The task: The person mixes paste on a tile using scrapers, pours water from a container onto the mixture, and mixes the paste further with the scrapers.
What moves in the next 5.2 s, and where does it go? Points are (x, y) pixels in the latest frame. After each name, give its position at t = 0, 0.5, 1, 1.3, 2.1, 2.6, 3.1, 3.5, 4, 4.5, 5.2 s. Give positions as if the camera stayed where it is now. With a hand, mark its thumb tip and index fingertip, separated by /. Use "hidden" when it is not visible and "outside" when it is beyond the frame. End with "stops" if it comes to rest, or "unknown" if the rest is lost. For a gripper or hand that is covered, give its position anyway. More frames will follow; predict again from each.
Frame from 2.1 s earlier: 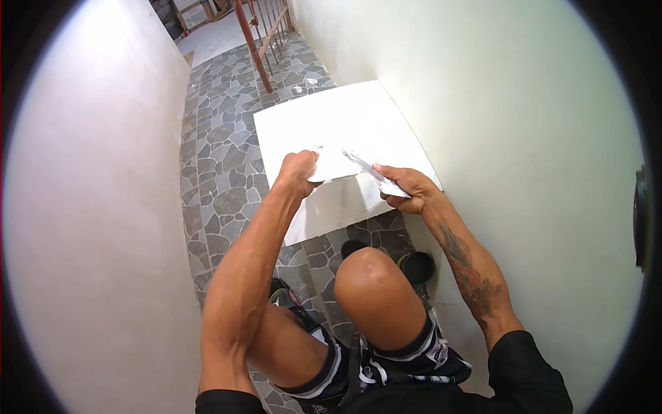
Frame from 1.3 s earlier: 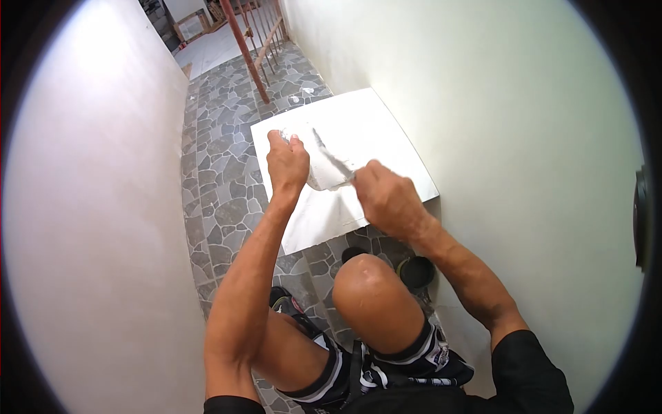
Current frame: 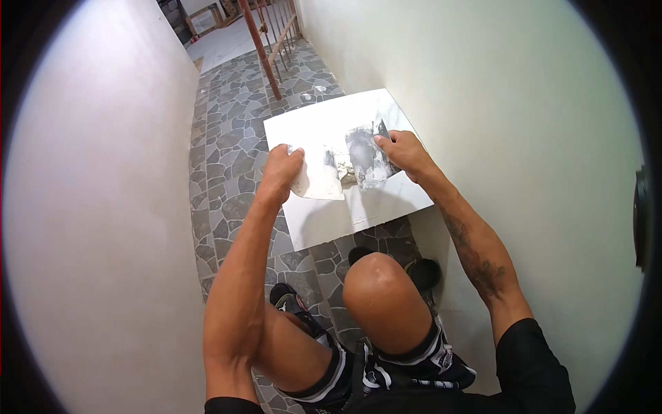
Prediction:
wide pale metal scraper: (316, 172) (325, 177) (341, 167) (332, 166) (321, 173) (309, 167) (346, 151) (340, 155) (315, 160) (307, 162) (294, 156)
dark metal scraper with black grip: (369, 154) (369, 158) (370, 161) (377, 173) (351, 189) (362, 155) (352, 162) (392, 141) (406, 172) (378, 169) (348, 180)
left hand: (301, 150)/(301, 155) (312, 160)/(314, 167) (332, 154)/(336, 157) (318, 154)/(321, 157) (310, 155)/(310, 162) (301, 139)/(293, 134) (343, 153)/(345, 141) (333, 155)/(335, 144) (311, 140)/(304, 132) (285, 143)/(288, 145) (277, 140)/(277, 143)
right hand: (377, 139)/(382, 151) (376, 145)/(377, 153) (369, 146)/(371, 160) (373, 162)/(373, 175) (387, 192)/(374, 188) (384, 154)/(378, 153) (377, 152)/(373, 150) (409, 140)/(413, 142) (411, 163)/(414, 169) (381, 160)/(384, 166) (367, 191)/(361, 179)

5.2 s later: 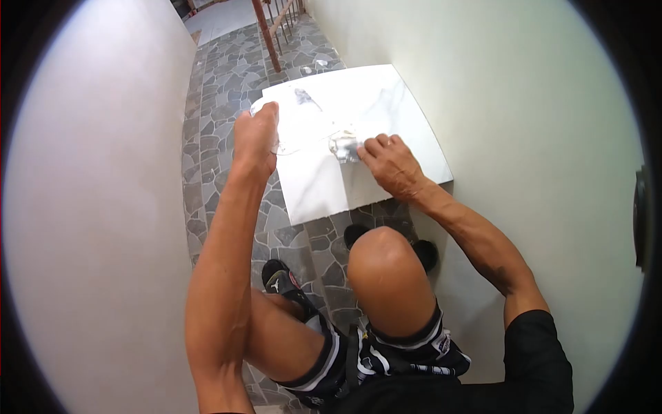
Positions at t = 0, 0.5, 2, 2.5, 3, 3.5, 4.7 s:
wide pale metal scraper: (294, 120) (278, 143) (259, 153) (257, 148) (250, 150) (265, 151) (311, 139)
dark metal scraper with black grip: (350, 149) (355, 166) (343, 161) (362, 115) (325, 139) (350, 152) (399, 145)
lump of white paste: (341, 143) (348, 144) (341, 147) (346, 154) (349, 154) (337, 163) (363, 160)
left hand: (275, 102)/(275, 106) (252, 128)/(253, 130) (235, 129)/(237, 130) (231, 125)/(236, 126) (225, 127)/(229, 129) (247, 135)/(238, 132) (303, 125)/(292, 107)
right hand: (370, 162)/(364, 149) (376, 186)/(367, 170) (367, 168)/(355, 156) (374, 110)/(368, 105) (321, 130)/(311, 131) (381, 150)/(366, 148) (413, 145)/(410, 144)

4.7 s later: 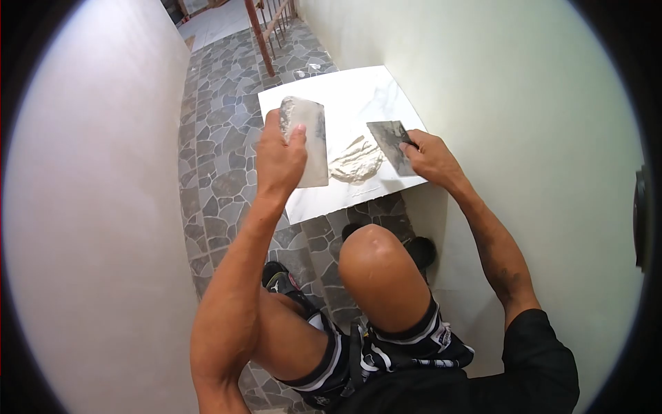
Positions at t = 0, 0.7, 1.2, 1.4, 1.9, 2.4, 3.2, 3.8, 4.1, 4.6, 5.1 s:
wide pale metal scraper: (309, 142) (366, 112) (356, 138) (358, 149) (356, 146) (356, 129) (352, 132) (351, 131) (349, 127) (355, 144) (334, 122)
dark metal scraper with black grip: (393, 146) (386, 147) (425, 129) (414, 148) (372, 138) (371, 139) (419, 162) (375, 201) (361, 172) (380, 154) (381, 159)
lump of white paste: (357, 159) (357, 159) (357, 159) (357, 159) (357, 159) (357, 159) (357, 159) (357, 159) (350, 162) (350, 168) (356, 143)
left hand: (301, 129)/(290, 112) (366, 124)/(358, 109) (345, 140)/(351, 134) (340, 147)/(349, 140) (341, 148)/(349, 141) (341, 132)/(346, 118) (335, 132)/(338, 119) (334, 134)/(339, 121) (333, 132)/(337, 116) (345, 133)/(348, 119) (329, 121)/(327, 107)
right hand: (407, 145)/(403, 144) (396, 140)/(396, 149) (446, 134)/(440, 128) (441, 155)/(430, 147) (402, 141)/(386, 135) (394, 140)/(390, 138) (430, 159)/(429, 163) (387, 197)/(384, 203) (368, 164)/(363, 170) (382, 146)/(377, 149) (388, 148)/(386, 150)

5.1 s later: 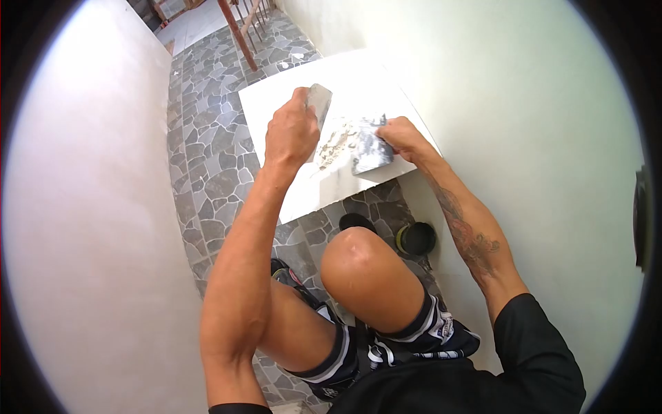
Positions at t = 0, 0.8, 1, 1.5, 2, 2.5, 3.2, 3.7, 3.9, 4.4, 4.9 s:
wide pale metal scraper: (317, 112) (324, 92) (330, 90) (335, 101) (303, 115) (268, 118) (267, 124) (284, 127) (305, 125) (300, 104) (295, 80)
dark metal scraper with black grip: (371, 145) (362, 188) (334, 176) (340, 123) (376, 136) (321, 130) (368, 99) (331, 105) (337, 114) (344, 128) (305, 177)
lump of white paste: (336, 145) (336, 145) (336, 145) (336, 145) (336, 145) (316, 130) stops
left hand: (311, 111)/(307, 96) (314, 99)/(311, 82) (317, 98)/(320, 79) (322, 107)/(327, 92) (294, 107)/(289, 93) (253, 102)/(249, 96) (250, 110)/(247, 103) (263, 110)/(255, 105) (286, 105)/(271, 103) (291, 98)/(285, 87) (284, 82)/(280, 67)
right hand: (377, 132)/(376, 135) (372, 182)/(372, 182) (342, 171)/(342, 171) (343, 111)/(340, 112) (381, 120)/(378, 123) (345, 143)/(343, 138) (369, 89)/(369, 88) (327, 96)/(323, 97) (333, 100)/(331, 102) (364, 138)/(361, 131) (275, 204)/(275, 195)

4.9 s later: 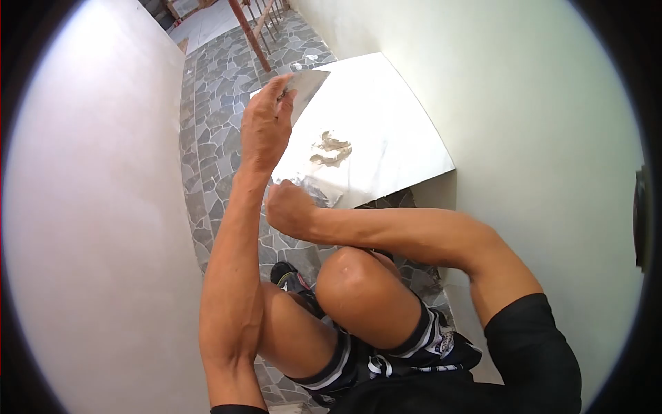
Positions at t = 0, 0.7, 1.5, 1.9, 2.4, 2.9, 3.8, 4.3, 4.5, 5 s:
wide pale metal scraper: (304, 91) (269, 99) (278, 122) (278, 134) (275, 143) (279, 142) (276, 145) (332, 124) (343, 137) (297, 127)
dark metal scraper with black grip: (314, 187) (345, 106) (329, 133) (328, 134) (328, 106) (334, 158) (358, 163) (359, 179) (353, 156) (392, 137)
lump of white paste: (331, 149) (331, 149) (329, 147) (328, 148) (333, 147) (328, 154) (332, 164) (339, 161) (337, 159) (331, 153)
left hand: (292, 94)/(289, 78) (259, 92)/(253, 78) (266, 104)/(254, 90) (263, 113)/(251, 100) (252, 123)/(247, 117) (257, 122)/(253, 121) (265, 128)/(246, 117) (327, 129)/(318, 110) (339, 135)/(332, 118) (292, 116)/(281, 105)
right hand: (284, 213)/(284, 204) (361, 114)/(358, 109) (349, 140)/(347, 138) (351, 137)/(347, 138) (347, 102)/(337, 102) (358, 159)/(346, 158) (381, 168)/(367, 162) (369, 164)/(369, 168) (355, 140)/(352, 144) (396, 122)/(397, 126)

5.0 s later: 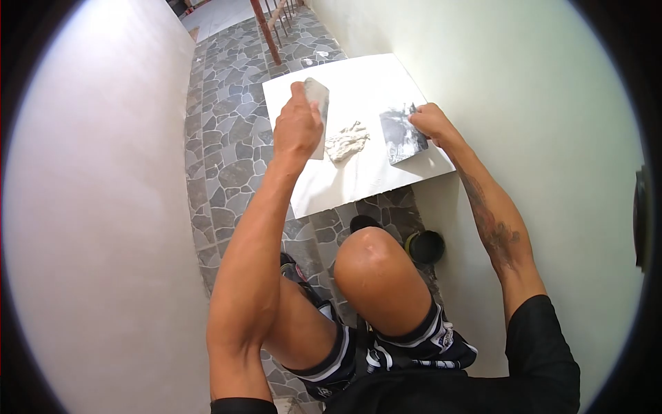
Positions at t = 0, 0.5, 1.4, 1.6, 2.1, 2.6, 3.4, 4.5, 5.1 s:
wide pale metal scraper: (317, 114) (338, 129) (291, 132) (286, 132) (281, 131) (262, 127) (324, 131) (348, 128) (364, 145)
dark metal scraper with black grip: (402, 134) (363, 129) (350, 117) (349, 112) (359, 101) (325, 135) (368, 127) (426, 120) (392, 138)
lump of white paste: (348, 142) (344, 142) (338, 142) (338, 146) (338, 146) (348, 148) (360, 158) stops
left hand: (313, 102)/(303, 91) (328, 113)/(313, 105) (278, 114)/(263, 106) (272, 114)/(257, 107) (267, 114)/(257, 111) (245, 110)/(236, 107) (313, 113)/(296, 101) (347, 133)/(353, 126) (345, 147)/(351, 143)
right hand: (408, 119)/(408, 124) (365, 116)/(365, 122) (355, 101)/(347, 102) (358, 100)/(345, 100) (363, 85)/(359, 86) (324, 123)/(314, 132) (390, 126)/(386, 120) (450, 126)/(442, 111) (419, 141)/(406, 134)

